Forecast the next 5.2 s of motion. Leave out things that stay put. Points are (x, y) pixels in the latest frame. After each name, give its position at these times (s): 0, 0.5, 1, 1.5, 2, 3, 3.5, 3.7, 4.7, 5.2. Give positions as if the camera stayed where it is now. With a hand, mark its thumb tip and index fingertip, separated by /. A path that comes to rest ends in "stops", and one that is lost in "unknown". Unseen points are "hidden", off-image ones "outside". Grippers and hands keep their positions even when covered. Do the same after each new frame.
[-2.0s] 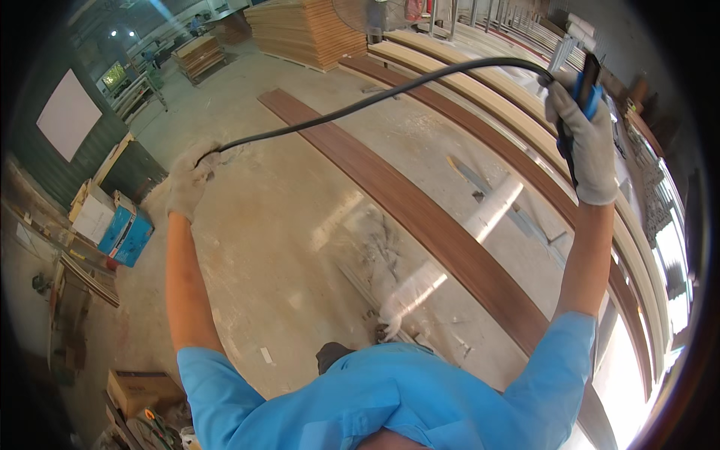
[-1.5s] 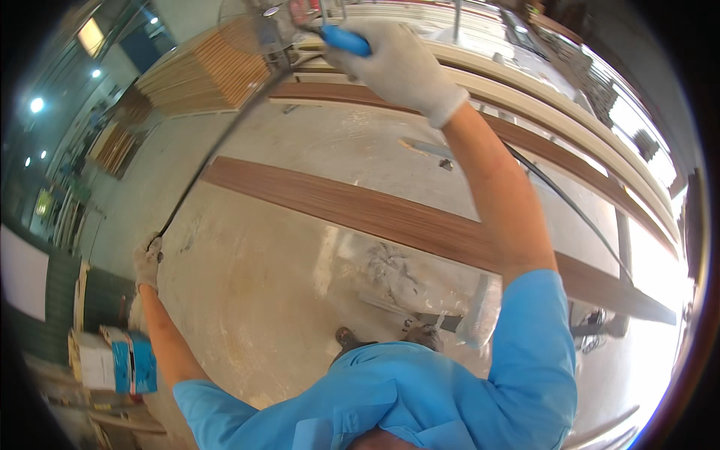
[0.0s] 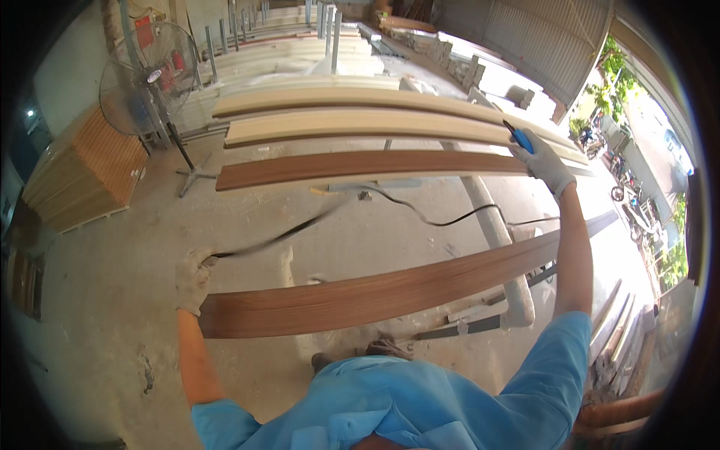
long black rubber seal strip: (422, 217) (359, 267) (297, 282) (239, 295) (210, 298) (206, 305) (203, 306) (201, 306) (248, 301) (260, 295)
blue and black utility knife: (521, 138) (371, 220) (331, 271) (265, 271) (239, 286) (235, 294) (226, 297) (223, 296) (205, 281) (221, 295)
left hand: (204, 268)/(211, 255) (302, 254)/(315, 251) (333, 282)/(327, 268) (206, 301)/(209, 292) (188, 301)/(189, 297) (183, 313)/(186, 299) (184, 304)/(191, 298) (183, 302)/(190, 295) (185, 305)/(187, 297) (181, 307)/(184, 300)
right hand: (508, 148)/(512, 142) (375, 197)/(364, 209) (338, 289)/(325, 259) (265, 294)/(265, 277) (246, 297)/(244, 284) (238, 301)/(231, 294) (234, 305)/(220, 299) (228, 311)/(221, 301) (203, 287)/(206, 277) (226, 298)/(214, 288)

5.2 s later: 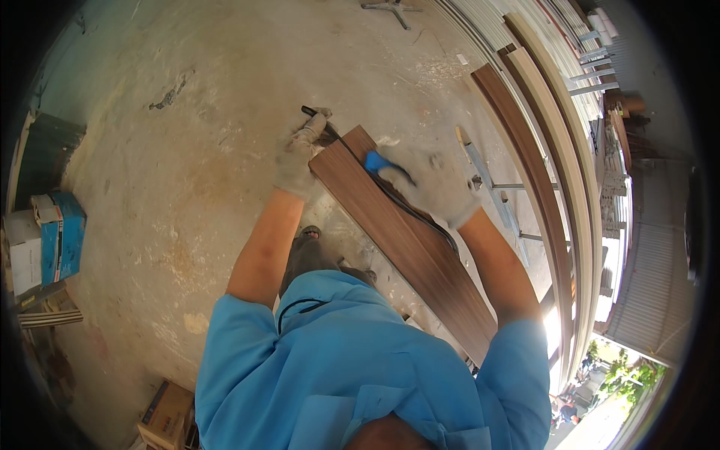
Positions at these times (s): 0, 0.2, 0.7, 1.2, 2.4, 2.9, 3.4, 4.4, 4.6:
long black rubber seal strip: (419, 216) (406, 222) (437, 257) (441, 259) (456, 251) (500, 317) (479, 301) (462, 295) (473, 314)
blue and black utility knife: (385, 165) (440, 246) (426, 172) (366, 141) (542, 372) (545, 367) (543, 334) (497, 325) (496, 314)
left hand: (318, 114)/(327, 111) (320, 115)/(327, 113) (319, 118)/(324, 115) (316, 117)/(326, 117) (479, 312)/(488, 277) (496, 310)/(500, 298) (507, 329)/(507, 325) (491, 343)/(490, 338) (498, 347)/(499, 342)
right hand: (387, 175)/(385, 150) (443, 253)/(443, 229) (432, 187)/(426, 160) (367, 150)/(366, 131) (535, 379)/(544, 367) (539, 376)/(549, 361) (539, 342)/(547, 327) (497, 328)/(497, 315) (502, 321)/(504, 308)

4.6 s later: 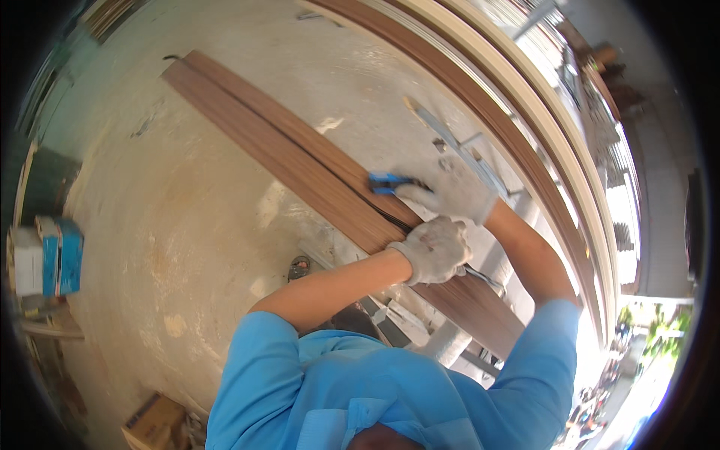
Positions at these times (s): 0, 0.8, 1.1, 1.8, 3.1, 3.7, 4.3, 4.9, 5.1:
long black rubber seal strip: (394, 220) (456, 268) (434, 250) (431, 239) (470, 286) (465, 243) (434, 234) (419, 224) (427, 238)
blue and black utility knife: (393, 183) (571, 289) (459, 206) (477, 277) (486, 288) (417, 189) (363, 152) (343, 161) (386, 199)
left hand: (454, 267)/(454, 262) (521, 331)/(520, 330) (518, 338)/(523, 330) (516, 327)/(515, 323) (515, 327)/(520, 325) (556, 307)/(559, 276) (540, 328)/(549, 313) (536, 330)/(541, 323) (536, 329)/(540, 324)
right hand: (409, 194)/(405, 174) (567, 298)/(575, 281) (462, 217)/(458, 192) (486, 284)/(479, 268) (491, 292)/(484, 276) (426, 200)/(416, 177) (368, 163)/(362, 141) (353, 171)/(348, 151) (402, 205)/(393, 188)

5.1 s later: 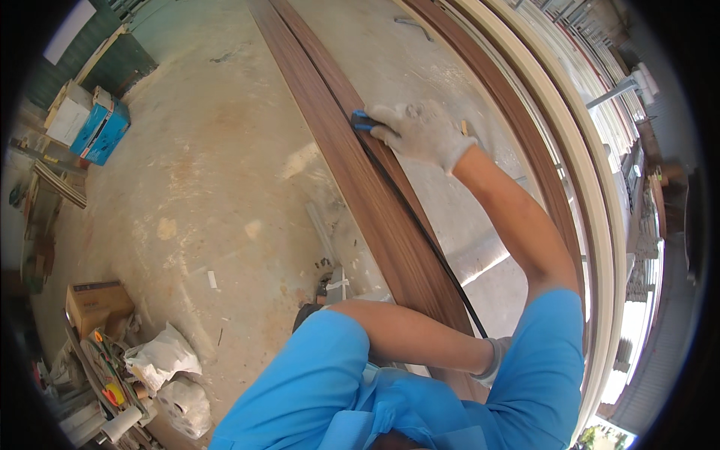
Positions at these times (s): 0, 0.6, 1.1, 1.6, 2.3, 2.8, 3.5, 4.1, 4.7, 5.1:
long black rubber seal strip: (414, 216) (424, 243) (433, 207) (403, 193) (408, 215) (408, 224) (401, 247) (399, 249) (393, 237) (409, 261)
blue and black utility knife: (367, 121) (442, 207) (390, 107) (336, 62) (364, 127) (380, 155) (440, 271) (387, 171) (385, 171) (395, 185)
left hand: (497, 376)/(503, 373) (507, 365)/(506, 360) (534, 367)/(543, 357) (530, 368)/(530, 385) (536, 352)/(541, 358) (538, 336)/(543, 355) (492, 368)/(489, 362) (519, 343)/(519, 352) (521, 344)/(526, 356) (507, 373)/(504, 373)
right hand: (378, 129)/(379, 118) (455, 227)/(450, 200) (395, 117)/(393, 100) (338, 65)/(338, 55) (373, 132)/(371, 120) (387, 162)/(381, 145) (449, 267)/(440, 246) (393, 175)/(394, 162) (389, 171)/(387, 156) (404, 199)/(401, 180)

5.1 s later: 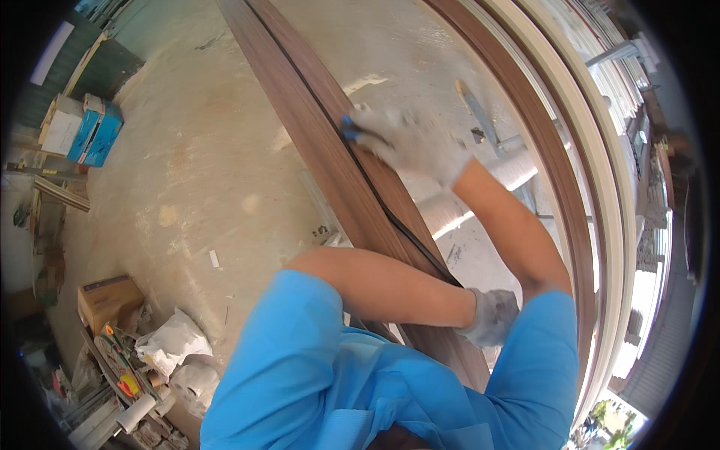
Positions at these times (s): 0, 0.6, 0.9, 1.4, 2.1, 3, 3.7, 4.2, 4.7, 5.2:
long black rubber seal strip: (388, 214) (436, 274) (439, 281) (427, 245) (452, 330) (489, 387) (462, 336) (477, 381) (497, 423) (496, 421)
blue and black utility knife: (353, 128) (558, 311) (557, 344) (447, 234) (520, 379) (535, 449) (481, 336) (494, 408) (536, 435) outside
left hand: (504, 339)/(501, 339) (503, 373)/(503, 372) (502, 403)/(501, 400) (495, 406)/(499, 404) (503, 405)/(506, 402) (507, 429)/(505, 427) (510, 430)/(519, 423) (505, 429)/(506, 425) (511, 426)/(508, 422) (509, 444)/(509, 441)
right hand: (363, 141)/(360, 123) (549, 320)/(561, 296) (549, 349)/(563, 329) (447, 246)/(445, 222) (510, 392)/(514, 372) (531, 449)/(533, 448) (478, 347)/(481, 325) (497, 412)/(500, 404) (527, 443)/(531, 432) outside

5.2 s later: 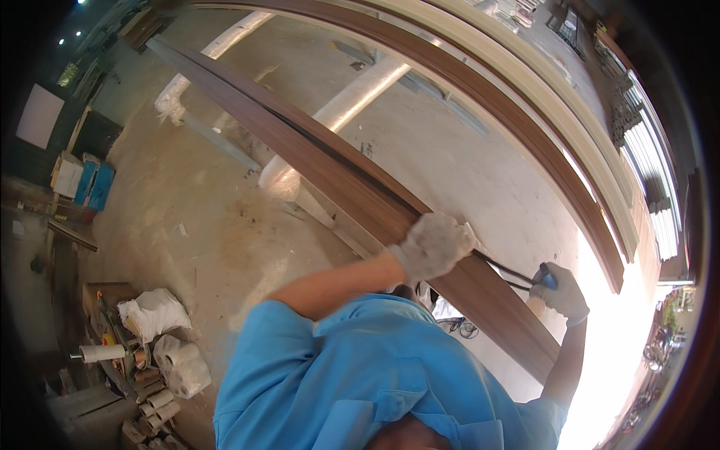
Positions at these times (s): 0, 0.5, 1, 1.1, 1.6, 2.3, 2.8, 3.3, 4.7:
long black rubber seal strip: (343, 160) (328, 141) (339, 151) (321, 142) (278, 119) (295, 127) (318, 147) (341, 171) (395, 205)
blue and black utility knife: (547, 278) (322, 100) (306, 119) (345, 148) (403, 111) (262, 85) (294, 117) (422, 195) (453, 191)
left hand: (456, 241)/(456, 239) (461, 257)/(466, 255) (465, 254)/(465, 251) (466, 250)/(465, 248) (495, 235)/(489, 232) (484, 270)/(495, 253) (476, 269)/(473, 265) (471, 256)/(463, 253) (522, 308)/(521, 304)
right hand: (536, 284)/(539, 276) (316, 106)/(322, 93) (310, 126)/(313, 118) (349, 156)/(349, 145) (398, 125)/(391, 108) (260, 88)/(263, 82) (296, 119)/(301, 113) (423, 201)/(410, 181) (453, 199)/(446, 185)

